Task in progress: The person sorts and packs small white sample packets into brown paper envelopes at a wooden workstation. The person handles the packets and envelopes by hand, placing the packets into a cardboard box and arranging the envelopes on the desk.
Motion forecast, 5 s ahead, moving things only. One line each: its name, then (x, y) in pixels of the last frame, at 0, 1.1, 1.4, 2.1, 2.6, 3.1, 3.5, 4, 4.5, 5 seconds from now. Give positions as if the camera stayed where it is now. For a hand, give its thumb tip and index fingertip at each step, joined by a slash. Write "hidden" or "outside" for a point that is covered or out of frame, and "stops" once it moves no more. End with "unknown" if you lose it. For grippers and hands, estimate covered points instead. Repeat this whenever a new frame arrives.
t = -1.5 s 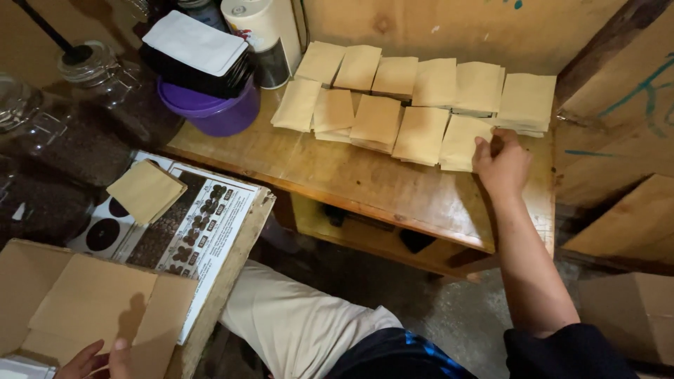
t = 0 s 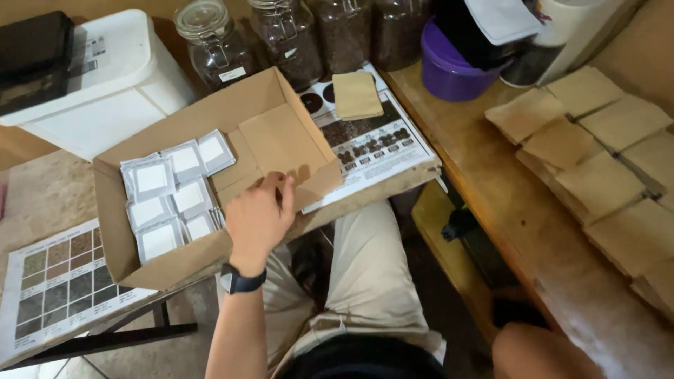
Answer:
brown paper envelope: (356, 95) (350, 78) (347, 80) (346, 87) (354, 88) (223, 161) (132, 157) (130, 183) (123, 175) (103, 197)
left hand: (292, 179)/(283, 184) (293, 185)/(282, 180) (289, 184)/(281, 180) (291, 184)/(281, 194) (284, 184)/(275, 187) (190, 189)/(200, 198) (147, 198)/(151, 197) (168, 209)/(166, 201) (156, 199)/(153, 199) (140, 200)/(137, 184)
right hand: outside/(551, 350) (367, 99)/(364, 94) (364, 94)/(363, 92) (363, 99)/(372, 116) (391, 80)/(387, 84) (275, 141)/(288, 121) (192, 203)/(192, 189) (197, 208)/(197, 200) (192, 191)/(189, 183) (158, 211)/(162, 210)

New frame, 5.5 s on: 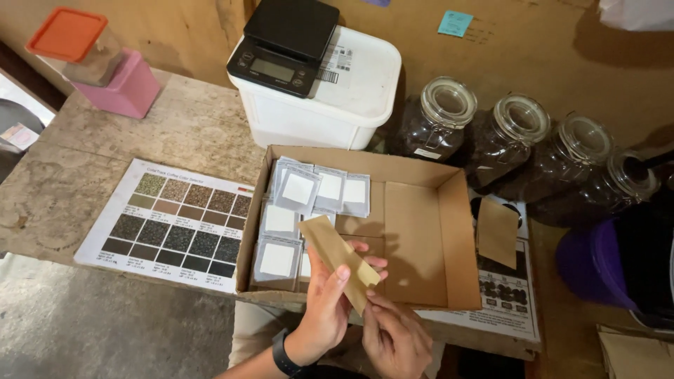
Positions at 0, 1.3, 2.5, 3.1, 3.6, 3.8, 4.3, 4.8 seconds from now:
brown paper envelope: (339, 258) (346, 261) (324, 281) (309, 279) (315, 281) (319, 275) (255, 245) (263, 242)
left hand: (345, 267)/(343, 242) (361, 273)/(354, 240) (317, 276)/(308, 225) (310, 281)/(288, 211) (294, 277)/(280, 207) (319, 283)/(294, 210) (243, 236)/(241, 200) (235, 224)/(257, 200)
right hand: (365, 304)/(373, 310) (387, 292)/(398, 298) (353, 309)/(343, 303) (326, 323)/(325, 291) (316, 319)/(318, 289) (314, 321)/(320, 286) (360, 234)/(354, 222) (360, 209)/(357, 209)

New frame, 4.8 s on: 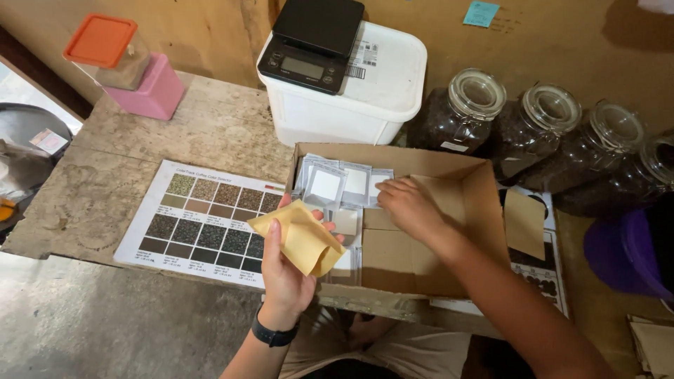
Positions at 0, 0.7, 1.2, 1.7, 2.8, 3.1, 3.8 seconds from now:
brown paper envelope: (298, 238) (297, 240) (305, 236) (307, 238) (312, 239) (311, 241) (319, 244)
white sample packet: (380, 186) (394, 213) (370, 268) (360, 275) (370, 275) (371, 276) (369, 282)
left hand: (273, 221)/(290, 197) (270, 223)/(286, 200) (272, 219)/(292, 205) (272, 224)/(291, 203) (286, 227)/(293, 204) (286, 231)/(291, 204) (297, 232)/(302, 206)
right hand: (383, 203)/(380, 203) (416, 206)/(411, 194) (400, 273)/(389, 264) (392, 284)/(379, 280) (400, 279)/(385, 274) (409, 275)/(386, 269) (384, 280)/(368, 270)

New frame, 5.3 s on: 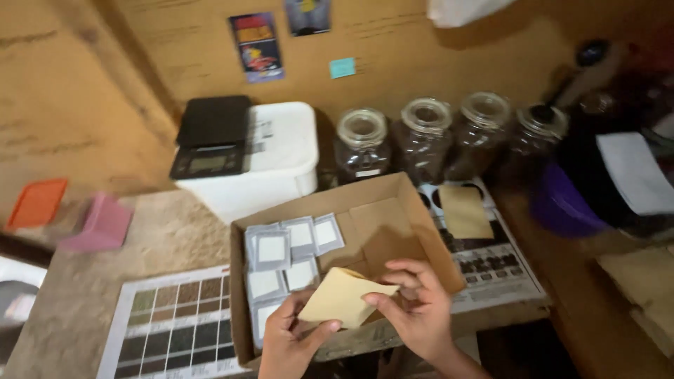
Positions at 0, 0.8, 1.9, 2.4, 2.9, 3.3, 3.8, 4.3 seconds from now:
brown paper envelope: (344, 298) (499, 356) outside outside outside hidden hidden hidden
brown paper envelope: (464, 212) (464, 212) (464, 212) (464, 212) (464, 212) (464, 208) (494, 223) (464, 245)
left hand: (338, 324)/(323, 297) (440, 336)/(434, 328) unknown
right hand: (370, 298)/(388, 268) (500, 349)/(496, 373) outside outside (591, 339)/(591, 326) (484, 251)/(471, 225) (521, 242)/(518, 247) (500, 245)/(487, 244)

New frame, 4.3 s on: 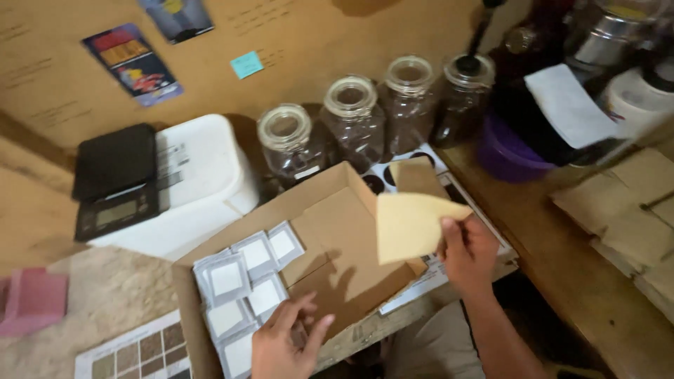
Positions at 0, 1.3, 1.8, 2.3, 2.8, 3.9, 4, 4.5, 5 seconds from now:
brown paper envelope: (416, 224) (295, 281) (290, 284) (286, 291) (285, 295) (269, 323) (261, 327) (299, 293) (324, 311)
left hand: (328, 317)/(315, 295) (321, 307)/(320, 308) (320, 307)/(317, 312) (314, 316)/(312, 316) (315, 321)/(314, 321) (296, 332)/(302, 335) (291, 329)/(295, 335) (294, 305)/(285, 281) (311, 311)/(318, 312)
right hand: (448, 218)/(437, 219) (333, 321)/(323, 294) (326, 329)/(319, 301) (327, 323)/(314, 307) (328, 326)/(315, 312) (308, 334)/(317, 315) (313, 321)/(312, 316) (310, 311)/(311, 299) (309, 337)/(316, 330)

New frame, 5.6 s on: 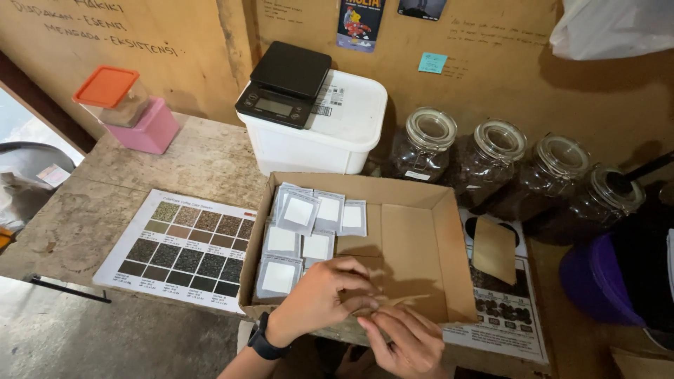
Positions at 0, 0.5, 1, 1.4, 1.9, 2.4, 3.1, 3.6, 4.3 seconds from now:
brown paper envelope: (395, 301) (373, 305) (386, 246) (385, 231) (411, 250) (370, 252) (359, 271) (354, 267) (361, 263)
left hand: (374, 299)/(378, 296) (371, 299)/(371, 298) (361, 283)/(364, 277) (365, 267)/(364, 260) (378, 284)/(377, 279) (378, 287)/(381, 286) (372, 296)/(367, 233) (380, 302)/(347, 230) (377, 291)/(373, 241)
right hand: (363, 316)/(369, 321) (367, 312)/(369, 316) (365, 296)/(371, 277) (363, 307)/(375, 268) (381, 293)/(391, 273) (387, 285)/(390, 276) (394, 302)/(390, 293) (393, 301)/(401, 307) (373, 309)/(374, 308)

